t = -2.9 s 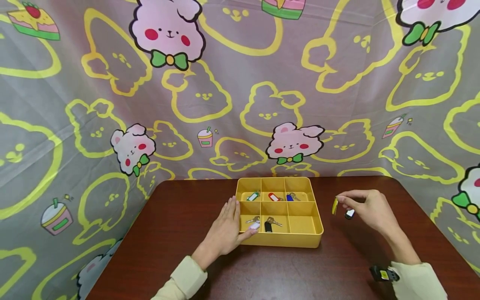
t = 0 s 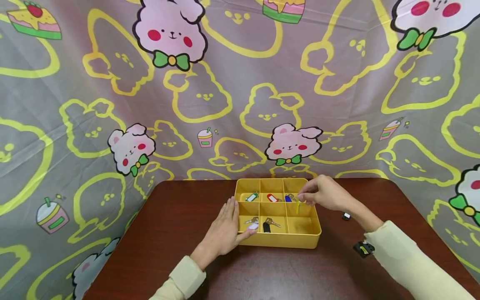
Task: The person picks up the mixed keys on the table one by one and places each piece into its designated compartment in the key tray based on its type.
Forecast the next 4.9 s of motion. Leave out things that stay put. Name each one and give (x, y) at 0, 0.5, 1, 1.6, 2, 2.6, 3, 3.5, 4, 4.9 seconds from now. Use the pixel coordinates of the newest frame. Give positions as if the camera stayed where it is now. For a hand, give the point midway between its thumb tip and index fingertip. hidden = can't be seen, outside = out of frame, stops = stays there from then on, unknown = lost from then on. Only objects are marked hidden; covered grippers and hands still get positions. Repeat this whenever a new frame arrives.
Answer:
key with yellow tag: (298, 205) (300, 209) (300, 218) (299, 222) stops
right hand: (300, 199) (301, 202) (302, 208) (301, 214) (300, 215) (300, 212) (303, 207) (310, 205) (326, 197) (345, 191)

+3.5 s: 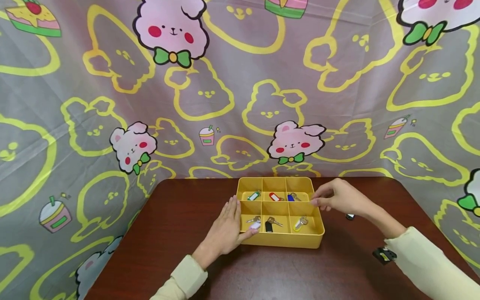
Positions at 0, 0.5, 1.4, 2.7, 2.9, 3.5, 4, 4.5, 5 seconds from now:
right hand: (313, 204) (329, 196) (348, 190) (353, 196) (352, 197) (354, 205) (354, 206) stops

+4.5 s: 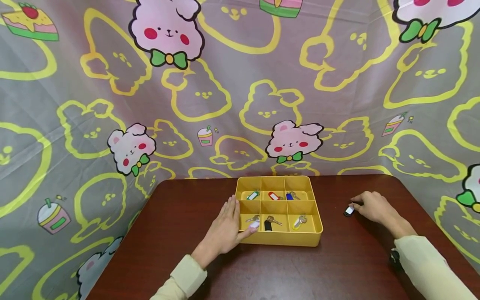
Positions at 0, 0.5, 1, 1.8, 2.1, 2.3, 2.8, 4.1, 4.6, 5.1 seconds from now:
key with black tag: (349, 210) (350, 209) (352, 211) (352, 209) (351, 208) (350, 206) (348, 203) (338, 200) (338, 196) (336, 191)
right hand: (353, 206) (354, 207) (354, 206) (352, 202) (350, 201) (349, 200) (350, 198) (341, 194) (343, 190) (341, 185)

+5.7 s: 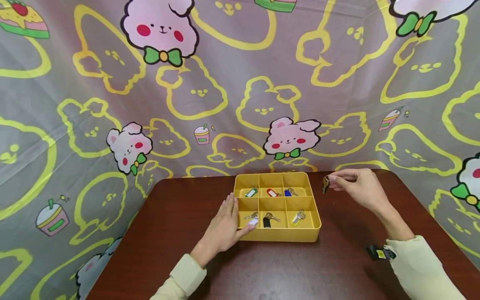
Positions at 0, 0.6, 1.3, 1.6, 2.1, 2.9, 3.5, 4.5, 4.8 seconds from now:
key with black tag: (325, 184) (317, 184) (310, 190) (304, 192) (297, 194) (289, 198) (285, 201) (277, 206) (276, 206)
right hand: (331, 178) (322, 180) (315, 185) (308, 186) (301, 189) (291, 193) (286, 194) (276, 200) (274, 200)

